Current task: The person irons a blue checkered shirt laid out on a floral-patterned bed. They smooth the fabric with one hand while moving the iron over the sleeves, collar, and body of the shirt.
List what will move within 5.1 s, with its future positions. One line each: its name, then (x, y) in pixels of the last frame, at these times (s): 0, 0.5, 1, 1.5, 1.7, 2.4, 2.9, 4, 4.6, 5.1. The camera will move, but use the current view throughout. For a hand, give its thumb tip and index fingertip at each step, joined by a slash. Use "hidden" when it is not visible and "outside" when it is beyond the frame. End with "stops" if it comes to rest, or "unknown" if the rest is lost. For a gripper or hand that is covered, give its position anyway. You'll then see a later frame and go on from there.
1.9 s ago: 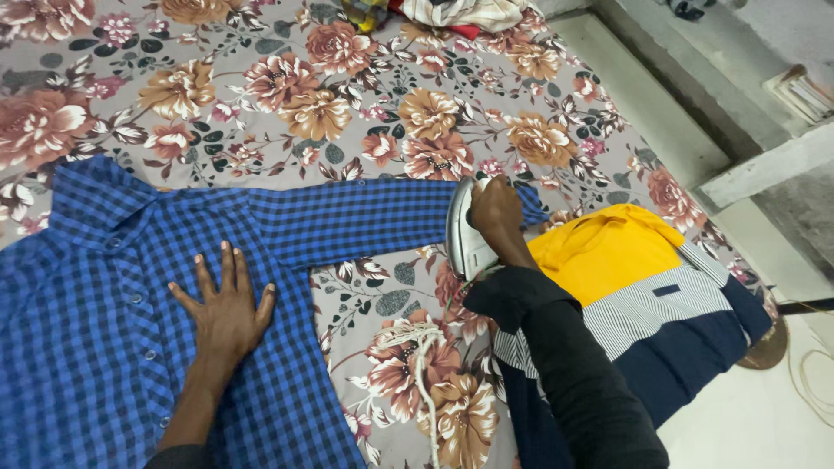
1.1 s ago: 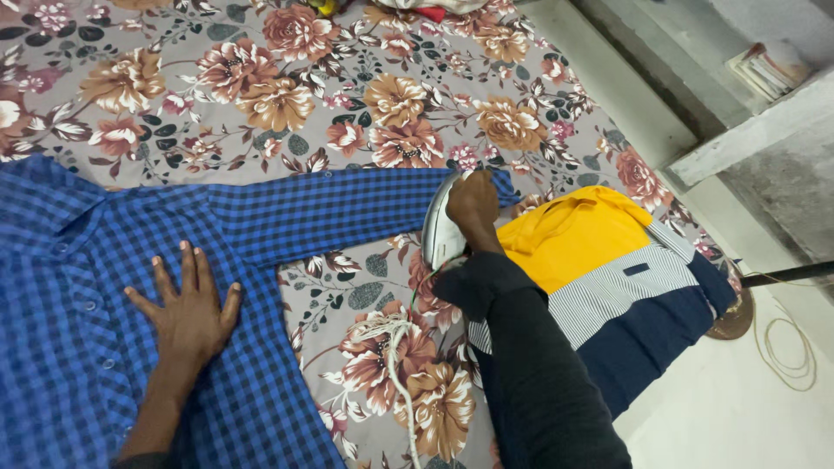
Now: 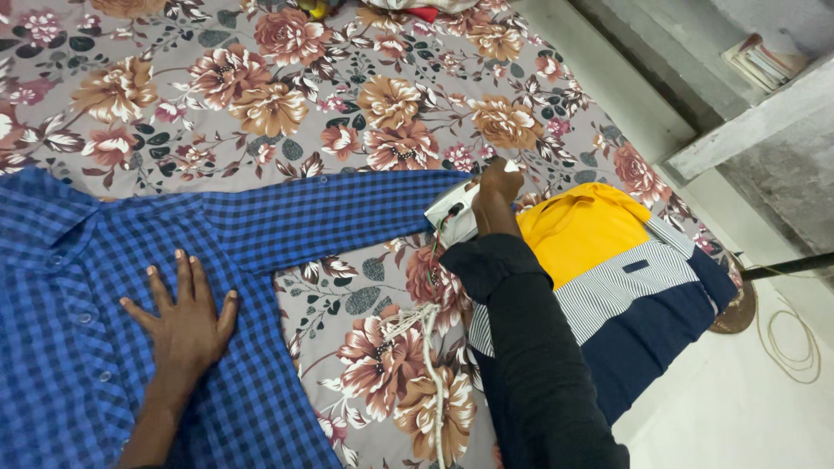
white and silver clothes iron: (469, 208) (478, 215) (512, 211) (560, 412) outside outside outside (267, 384) outside outside
left hand: (231, 294)/(189, 259) (231, 297)/(187, 260) (232, 300)/(186, 266) (207, 346)/(159, 302) outside/(147, 429) outside outside outside outside outside
right hand: (497, 158)/(490, 164) (517, 162)/(514, 172) (551, 160)/(545, 178) (531, 328)/(529, 358) outside outside (217, 446)/(255, 422) (223, 346)/(262, 328) outside outside

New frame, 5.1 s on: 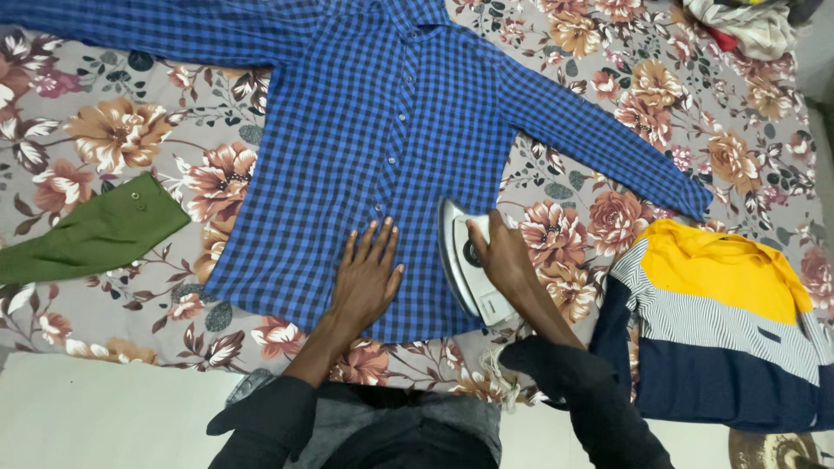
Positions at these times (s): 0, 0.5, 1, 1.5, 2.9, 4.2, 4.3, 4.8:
white and silver clothes iron: (470, 262) (479, 266) (478, 302) (489, 314) (413, 296) (453, 289) (454, 254) (435, 206)
left hand: (401, 268)/(393, 231) (401, 267)/(392, 229) (401, 269)/(391, 230) (397, 270)/(388, 232) (351, 329)/(351, 286) (379, 254)/(373, 228) (389, 231)/(383, 201) (394, 227)/(380, 189)
right hand: (467, 228)/(485, 231) (480, 233)/(497, 234) (479, 257)/(496, 252) (489, 284)/(508, 280) (400, 267)/(423, 266) (444, 263)/(457, 257) (445, 238)/(456, 222) (436, 193)/(452, 152)

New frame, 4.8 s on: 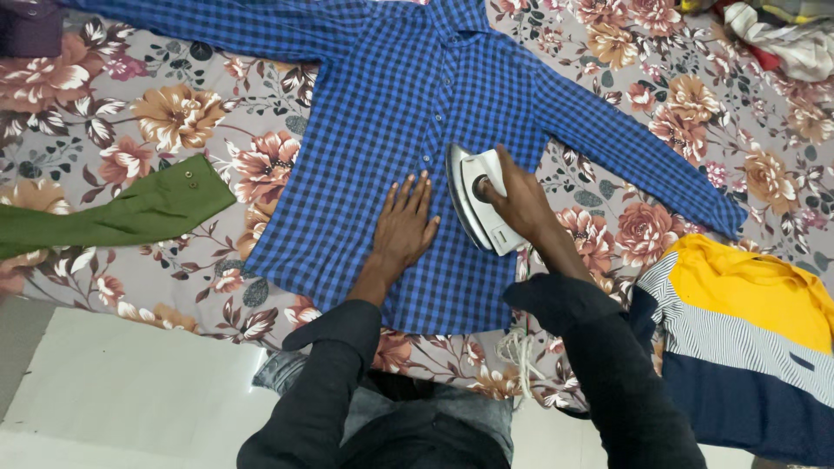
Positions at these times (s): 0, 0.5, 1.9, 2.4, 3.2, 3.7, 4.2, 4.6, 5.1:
white and silver clothes iron: (481, 198) (480, 178) (514, 139) (528, 112) (556, 103) (490, 81) (492, 81) (497, 70) (526, 62)
left hand: (438, 217)/(427, 180) (441, 223)/(432, 184) (441, 215)/(429, 177) (441, 212)/(428, 175) (471, 169)/(461, 132) (467, 146)/(452, 109) stops
right hand: (483, 185)/(501, 147) (492, 180)/(496, 133) (527, 119)/(542, 86) (541, 99)/(556, 65) (572, 90)/(582, 48) (500, 70)/(503, 30) (504, 68)/(510, 30) (510, 54)/(519, 16) (533, 52)/(546, 13)

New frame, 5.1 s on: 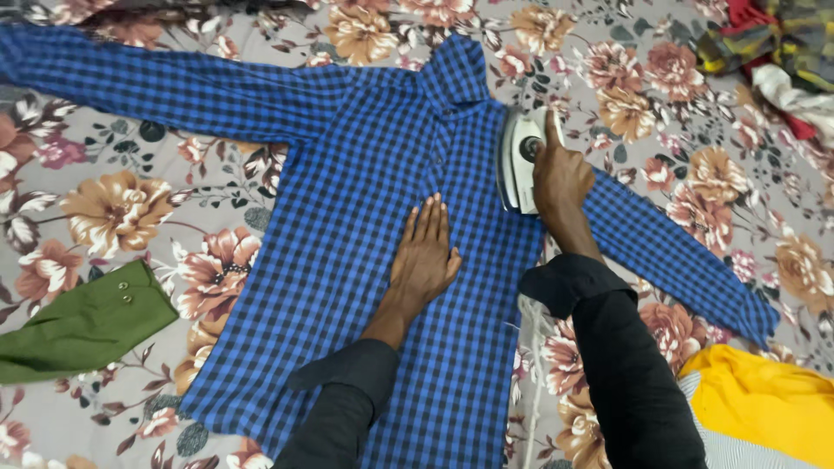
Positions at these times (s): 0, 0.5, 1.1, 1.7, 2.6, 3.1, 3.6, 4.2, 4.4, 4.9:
white and silver clothes iron: (526, 159) (529, 185) (540, 155) (481, 63) (464, 64) (467, 79) (462, 84) (460, 61) (465, 83) (551, 163)
left hand: (456, 247)/(441, 204) (454, 247)/(439, 205) (461, 205)/(454, 186) (447, 109)/(437, 77) (437, 113)/(427, 81) (435, 111)/(425, 79) (432, 109)/(423, 81) (425, 106)/(423, 83) (425, 107)/(424, 83) (447, 103)/(429, 76)
right hand: (534, 149)/(550, 109) (548, 167)/(563, 130) (560, 152)/(583, 109) (492, 64)/(499, 10) (477, 60)/(478, 10) (478, 65)/(482, 18) (474, 67)/(478, 20) (473, 56)/(478, 7) (476, 75)/(484, 27) (571, 168)/(604, 130)

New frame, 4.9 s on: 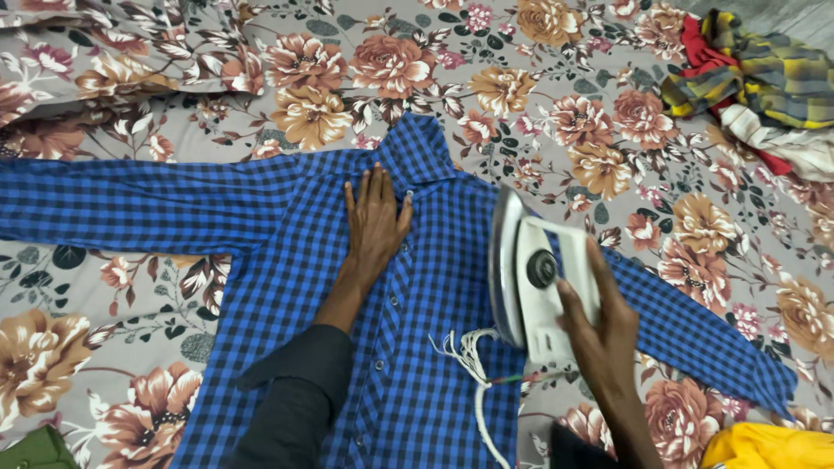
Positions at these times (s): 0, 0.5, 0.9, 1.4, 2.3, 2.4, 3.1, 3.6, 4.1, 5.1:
white and silver clothes iron: (537, 279) (563, 294) (478, 190) (454, 177) (436, 186) (439, 188) (448, 183) (463, 189) (478, 222) (601, 363)
left hand: (410, 200)/(386, 172) (405, 160)/(396, 153) (378, 183)/(383, 147) (396, 186)/(395, 160) (388, 188)/(381, 156) (389, 189)/(382, 157) (389, 188)/(383, 159) (389, 185)/(385, 160) (388, 177)/(381, 150) (458, 173)/(441, 153)
right hand: (562, 286)/(592, 238) (585, 311)/(619, 262) (493, 186)/(508, 138) (468, 170)/(469, 121) (451, 177)/(441, 129) (452, 178)/(442, 131) (464, 177)/(461, 130) (476, 175)/(474, 127) (494, 218)/(498, 171) (630, 381)/(657, 330)

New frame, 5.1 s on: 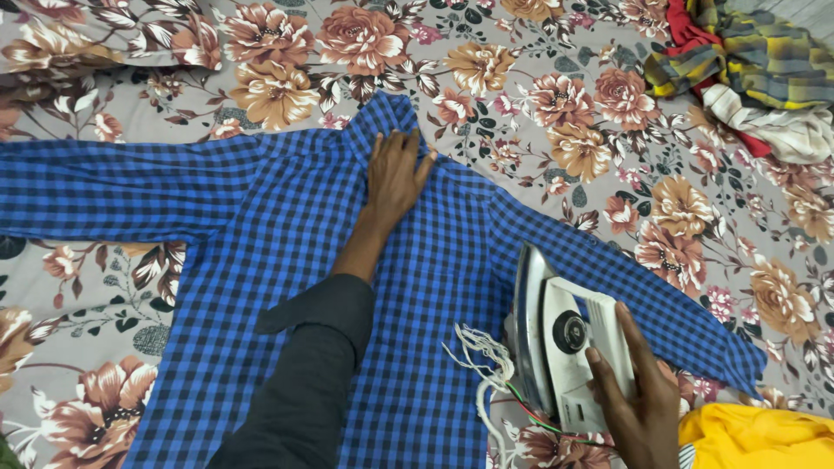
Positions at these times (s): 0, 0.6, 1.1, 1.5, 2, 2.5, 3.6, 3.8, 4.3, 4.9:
white and silver clothes iron: (566, 339) (544, 323) (333, 208) (365, 191) (357, 182) (331, 193) (350, 224) (314, 217) (326, 207) (360, 210)
left hand: (430, 152)/(413, 132) (375, 177)/(363, 137) (269, 212)/(232, 171) (294, 174)/(290, 140) (319, 170)/(320, 135) (282, 175)/(277, 138) (276, 192)/(263, 148) (262, 212)/(246, 173) (254, 217)/(237, 175) (252, 212)/(236, 172)
right hand: (593, 356)/(620, 306) (573, 349)/(606, 288) (351, 201)/(357, 142) (374, 185)/(391, 150) (360, 166)/(368, 109) (329, 171)/(329, 125) (343, 202)/(344, 156) (308, 194)/(308, 148) (326, 182)/(324, 137) (356, 189)/(355, 144)

